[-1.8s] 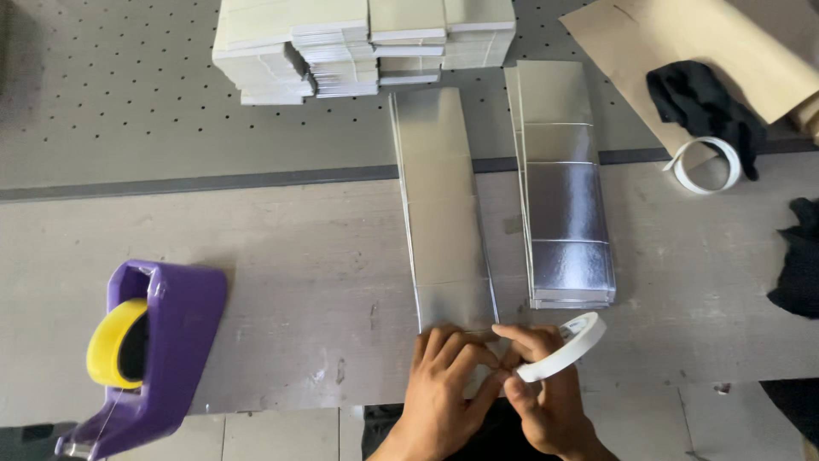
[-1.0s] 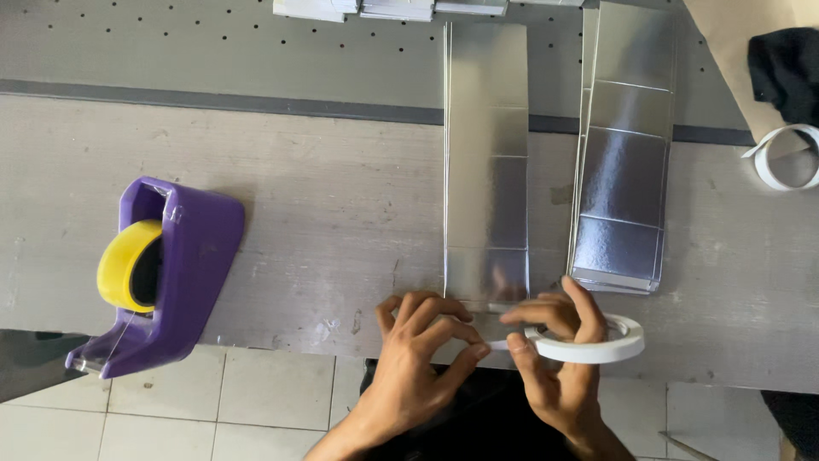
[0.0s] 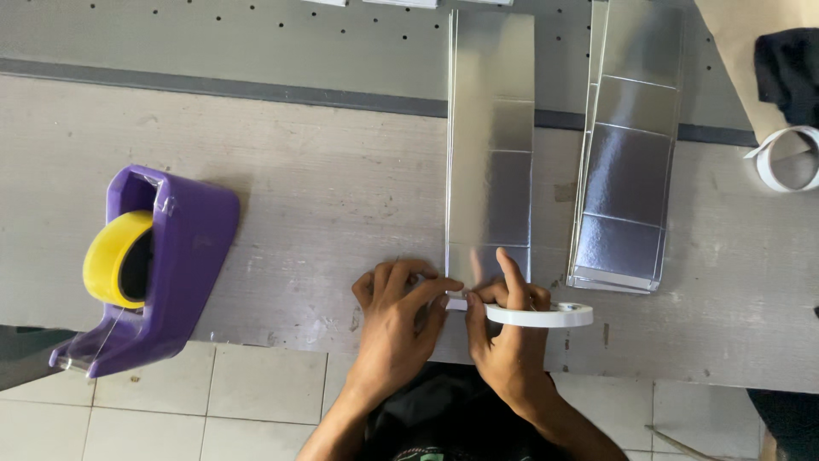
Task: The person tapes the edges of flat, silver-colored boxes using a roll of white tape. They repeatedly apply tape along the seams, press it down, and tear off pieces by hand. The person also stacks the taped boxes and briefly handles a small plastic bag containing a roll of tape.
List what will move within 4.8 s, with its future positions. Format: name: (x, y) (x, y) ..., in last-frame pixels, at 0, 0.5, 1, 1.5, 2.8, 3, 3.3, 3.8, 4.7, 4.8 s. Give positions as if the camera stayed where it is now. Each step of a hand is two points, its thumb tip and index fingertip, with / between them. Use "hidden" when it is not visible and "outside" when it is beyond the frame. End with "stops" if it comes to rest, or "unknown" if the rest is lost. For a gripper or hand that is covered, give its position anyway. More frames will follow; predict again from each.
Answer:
white tape roll: (539, 314) (537, 310) (538, 314) (539, 316) (610, 330) (608, 330) (609, 326) (612, 324) (665, 340) (637, 319)
left hand: (441, 301)/(460, 287) (445, 303)/(465, 289) (432, 304)/(463, 289) (449, 301)/(463, 291) (451, 304)/(466, 291) (454, 302)/(465, 290) (469, 297)/(464, 288) (503, 303)/(523, 257) (529, 318)/(546, 262) (552, 335)/(559, 271)
right hand: (471, 294)/(499, 254) (475, 297)/(496, 255) (470, 297)/(496, 257) (470, 306)/(489, 260) (519, 303)/(573, 273) (516, 303)/(570, 272) (517, 303)/(570, 269) (547, 305)/(570, 268) (599, 339)/(588, 323) (590, 336)/(564, 326)

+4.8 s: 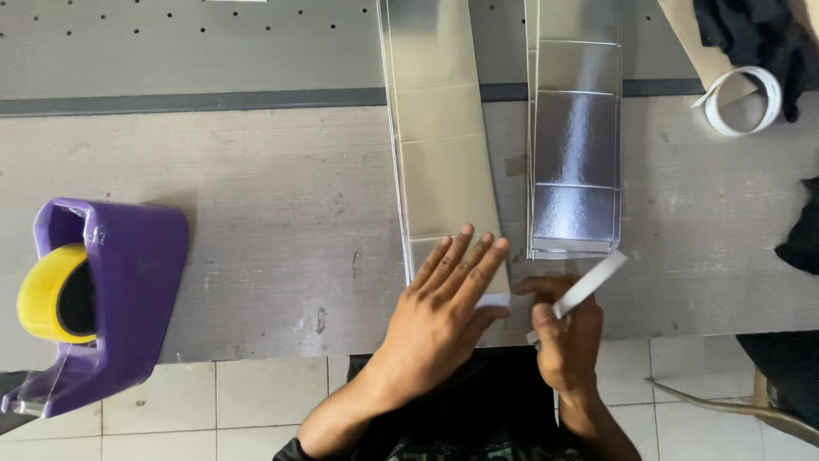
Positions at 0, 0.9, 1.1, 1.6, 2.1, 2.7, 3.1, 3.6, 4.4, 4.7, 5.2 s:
white tape roll: (589, 284) (605, 298) (551, 308) (523, 290) (494, 287) (492, 295) (587, 295) (578, 306) (576, 308) (574, 300) (639, 407)
flat silver box: (444, 146) (557, 106) stops
left hand: (508, 311)/(503, 248) (512, 341)/(500, 308) (481, 327)/(463, 328) (406, 299)/(410, 289) (388, 295)/(411, 277) (402, 292)/(414, 279) (405, 295)/(418, 280) (409, 292)/(418, 278) (409, 293)/(420, 279) (448, 288)/(456, 245) (481, 274)/(482, 225)
right hand: (544, 307)/(524, 300) (551, 327)/(551, 263) (486, 338)/(494, 270) (453, 292)/(480, 239) (425, 282)/(450, 234) (428, 292)/(440, 245) (522, 278)/(558, 239) (479, 282)/(538, 249) (479, 282)/(531, 252) (509, 284)/(528, 252) (556, 361)/(607, 386)

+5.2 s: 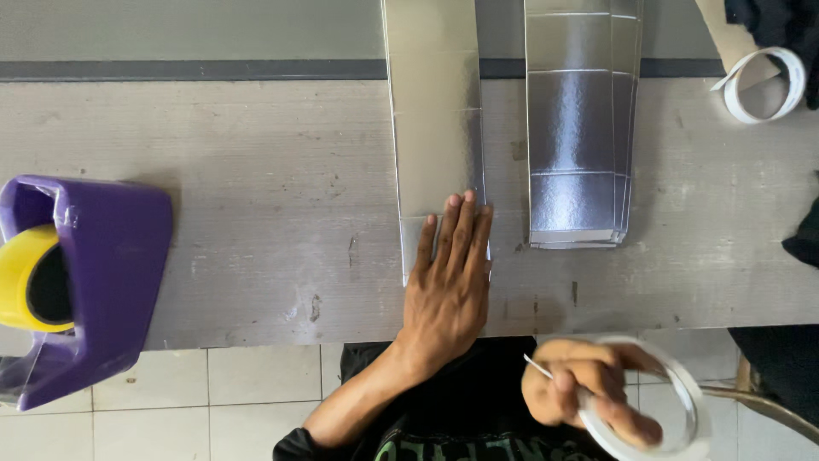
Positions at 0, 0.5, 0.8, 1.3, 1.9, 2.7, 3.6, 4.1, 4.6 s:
white tape roll: (644, 400) (588, 283) (634, 278) (712, 296) (548, 309) (517, 283) (515, 280) (540, 298) (586, 292)
flat silver box: (438, 120) (442, 124) (491, 104) (592, 84) stops
left hand: (485, 261)/(488, 209) (499, 298)/(506, 238) (511, 321)/(525, 263) (496, 323)/(488, 281) (440, 324)/(432, 303) (388, 305)/(413, 267) (399, 286)/(414, 265) (404, 283)/(419, 268) (408, 281)/(422, 267)
right hand: (559, 350)/(612, 378) (523, 297)/(513, 286) (566, 275)/(562, 281) (631, 293)/(638, 247) (471, 309)/(504, 254) (449, 275)/(463, 233) (447, 273)/(457, 233) (474, 288)/(501, 244) (493, 272)/(547, 233)

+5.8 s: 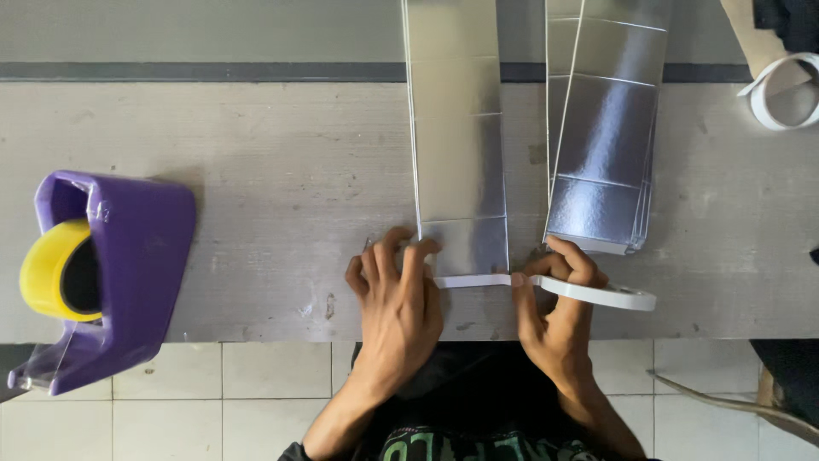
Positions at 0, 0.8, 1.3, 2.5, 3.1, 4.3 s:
white tape roll: (596, 293) (650, 345) (597, 281) (570, 315) (520, 295) (588, 308)
flat silver box: (458, 124) (458, 124) (488, 125) (619, 77) stops
left hand: (430, 282)/(441, 251) (505, 279)/(515, 221) (524, 318)/(554, 274) (477, 325)/(467, 320) (402, 287)/(430, 270) (410, 292)/(436, 274)
right hand: (515, 277)/(547, 244) (574, 330)/(591, 330) (539, 294)/(531, 290) (489, 326)/(525, 253) (454, 279)/(473, 240) (525, 295)/(572, 243)

